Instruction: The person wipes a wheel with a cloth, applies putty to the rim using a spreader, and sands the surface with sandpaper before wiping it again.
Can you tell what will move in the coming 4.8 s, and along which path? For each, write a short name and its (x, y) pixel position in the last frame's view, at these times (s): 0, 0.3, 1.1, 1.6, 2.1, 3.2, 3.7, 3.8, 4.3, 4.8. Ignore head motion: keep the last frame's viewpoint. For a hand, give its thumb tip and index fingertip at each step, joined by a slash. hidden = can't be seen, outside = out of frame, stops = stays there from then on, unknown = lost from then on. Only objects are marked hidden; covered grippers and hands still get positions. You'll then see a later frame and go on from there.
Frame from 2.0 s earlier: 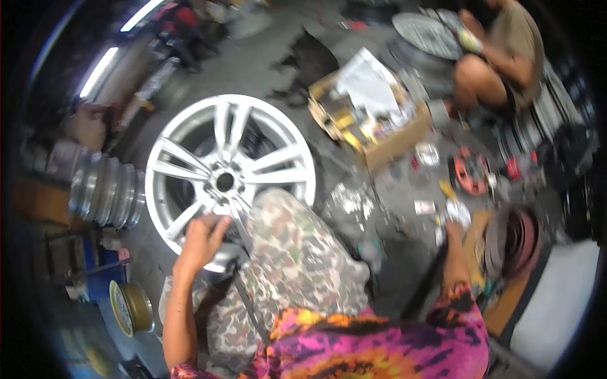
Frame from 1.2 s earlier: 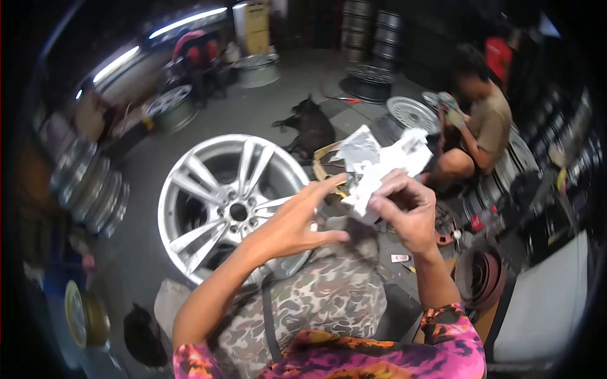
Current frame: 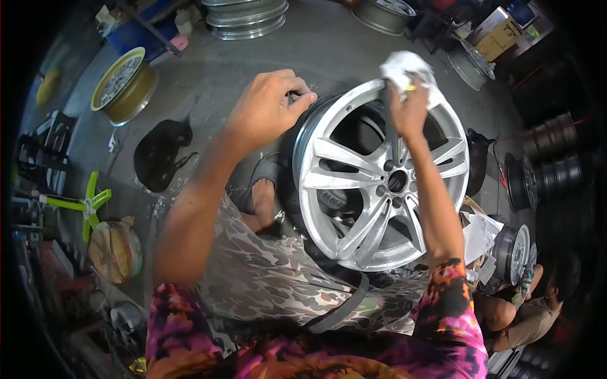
silver alloy wheel: (395, 180) (395, 180) (395, 180) (395, 180) (395, 180) (391, 176) (363, 162) (358, 165) (382, 172) (382, 172)
white cloth: (410, 76) (309, 239) (466, 147) (391, 287) (446, 221) (422, 196) (378, 211) (372, 213) (443, 238) (475, 169)
left hand: (313, 99)/(306, 96) (314, 111)/(304, 107) (308, 108)/(285, 116) (339, 103)/(310, 104) (325, 92)/(302, 105) (306, 188)/(298, 201) (333, 80)/(310, 81) (336, 81)/(313, 79) (421, 179)/(425, 145) (466, 169)/(477, 166)
right hand: (391, 91)/(408, 80) (329, 260)/(322, 250) (466, 146)/(470, 141) (396, 264)/(394, 261) (432, 205)/(435, 206) (429, 194)/(432, 196) (368, 222)/(381, 217) (362, 225)/(374, 218) (442, 246)/(442, 226) (435, 300)/(431, 300)

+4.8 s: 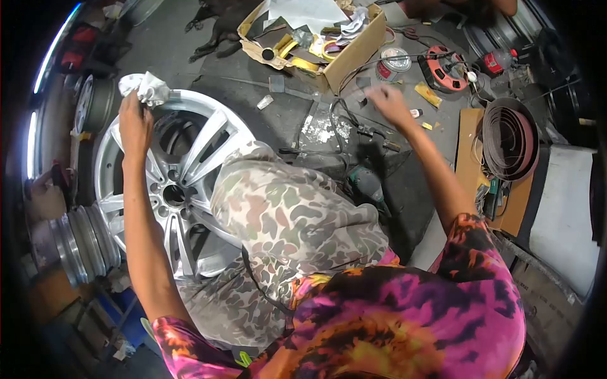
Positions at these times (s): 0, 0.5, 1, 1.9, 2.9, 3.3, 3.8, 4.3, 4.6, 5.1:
white cloth: (144, 89) (240, 106) (84, 157) stops
small folded sandpaper: hidden hidden (317, 115) (216, 97) (211, 90) (150, 86) (204, 86) (193, 86) (196, 86) (237, 107)
left hand: (146, 105)/(140, 88) (231, 117)/(224, 98) (92, 157)/(87, 168) (90, 163)/(87, 173) stops
right hand: (364, 97)/(367, 98) (365, 134)/(374, 121) (311, 112)/(314, 108) (205, 103)/(213, 102) (195, 96)/(205, 98) (161, 95)/(173, 89) (188, 91)/(202, 90) (183, 91)/(198, 90) (185, 90)/(200, 89) (225, 109)/(239, 110)

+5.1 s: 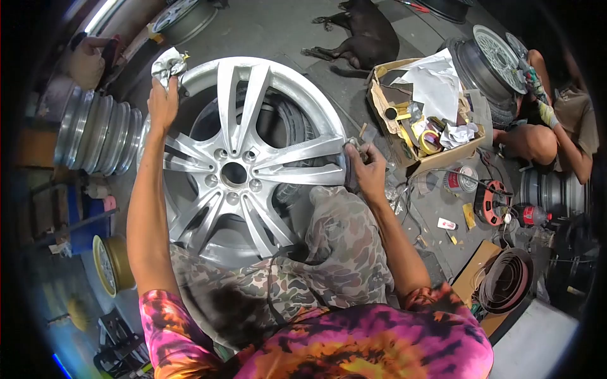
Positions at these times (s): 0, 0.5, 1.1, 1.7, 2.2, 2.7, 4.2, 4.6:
silver alloy wheel: (234, 173) (245, 167) (236, 172) stops
white cloth: (169, 66) (153, 83) (268, 235) (283, 248) (203, 211) (141, 153) (136, 184) (271, 182)
small folded sandpaper: (355, 147) (345, 115) (141, 128) (153, 214) (205, 59) (377, 177) hidden hidden
left hand: (174, 76)/(162, 78) (158, 99)/(145, 100) (222, 266)/(209, 249) (238, 280)/(226, 261) (175, 232)/(173, 225) (147, 163)/(138, 163) (138, 189)/(132, 181) (270, 185)/(257, 184)
right hand: (346, 142)/(353, 150) (336, 114)/(342, 121) (145, 136)/(150, 125) (158, 217)/(155, 209) (202, 69)/(218, 64) (372, 178)/(381, 185) (453, 240)/(458, 236) (458, 230)/(466, 229)

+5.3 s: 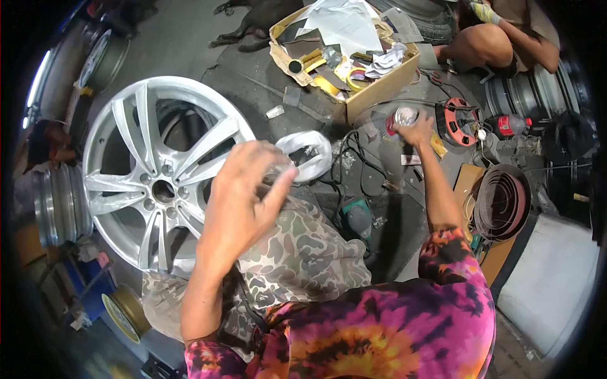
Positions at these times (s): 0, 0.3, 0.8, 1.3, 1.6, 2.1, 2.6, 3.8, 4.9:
red putty can: (400, 121) (384, 142) stops
round metal can lid: (406, 117) (389, 139) (388, 138) (398, 145) (372, 194) stops
yellow mixing card: (437, 144) (437, 144) (437, 144) (437, 144) (437, 144) (437, 144) (437, 144) (426, 146) (279, 112)
yellow-handled putty spreader: (417, 174) (417, 174) (417, 174) (417, 174) (417, 174) (417, 174) (420, 176) (432, 166) (392, 142)
left hand: (289, 175)/(284, 166) (288, 175)/(282, 167) (281, 175)/(271, 166) (276, 183)/(264, 175) (277, 179)/(263, 173) (293, 174)/(281, 172) (297, 170)/(283, 169) (309, 177)/(296, 170) (251, 142)/(260, 119)
right hand: (393, 129)/(420, 111) (383, 154)/(403, 127) (385, 156)/(399, 125) (386, 154)/(414, 135) (365, 183)/(370, 179) (412, 190)/(412, 191) (421, 179)/(427, 175) (442, 158)/(437, 154) (403, 148)/(401, 143)

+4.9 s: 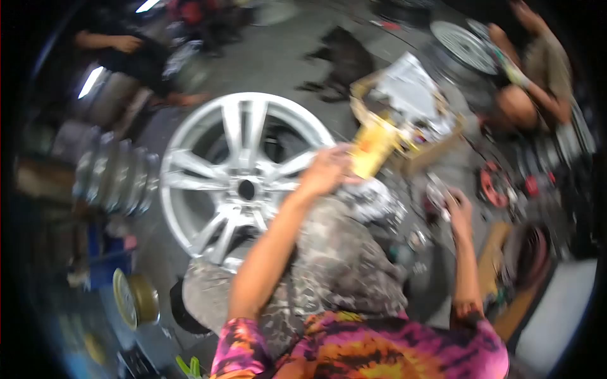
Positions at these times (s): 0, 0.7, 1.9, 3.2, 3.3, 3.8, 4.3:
yellow mixing card: (374, 146) (372, 152) (393, 142) (383, 142) (383, 144) (383, 145) (379, 137)
yellow-handled putty spreader: (440, 188) (441, 195) (407, 169) (380, 169) (375, 168) (381, 171) (379, 175)
left hand: (352, 162)/(357, 150) (353, 160)/(359, 157) (369, 151)/(376, 147) (357, 152)/(364, 148) (357, 154)/(365, 150) (359, 154)/(366, 150) (355, 152)/(360, 144)
right hand: (447, 194)/(446, 191) (443, 192)/(446, 195) (421, 175)/(419, 167) (402, 180)/(400, 166) (396, 177)/(394, 163) (395, 176)/(394, 167) (400, 184)/(397, 170)

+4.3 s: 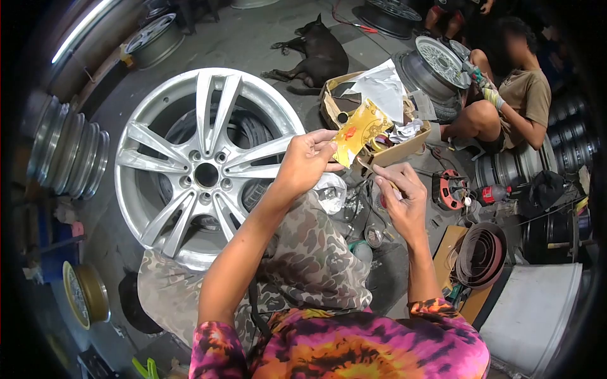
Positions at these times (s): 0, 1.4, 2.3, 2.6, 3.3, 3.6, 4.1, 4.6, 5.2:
yellow mixing card: (360, 132) (366, 139) (364, 135) (361, 136) (365, 144) (371, 150) (367, 141) (364, 139) (369, 146)
yellow-handled putty spreader: (372, 169) (363, 173) (359, 168) (365, 178) (367, 171) (376, 169) (373, 168) stops
right hand: (381, 180)/(379, 167) (374, 180)/(371, 169) (365, 181)/(367, 166) (375, 188)/(374, 176) (375, 182)/(373, 172) (379, 176)/(375, 169) (376, 179)/(374, 171) stops

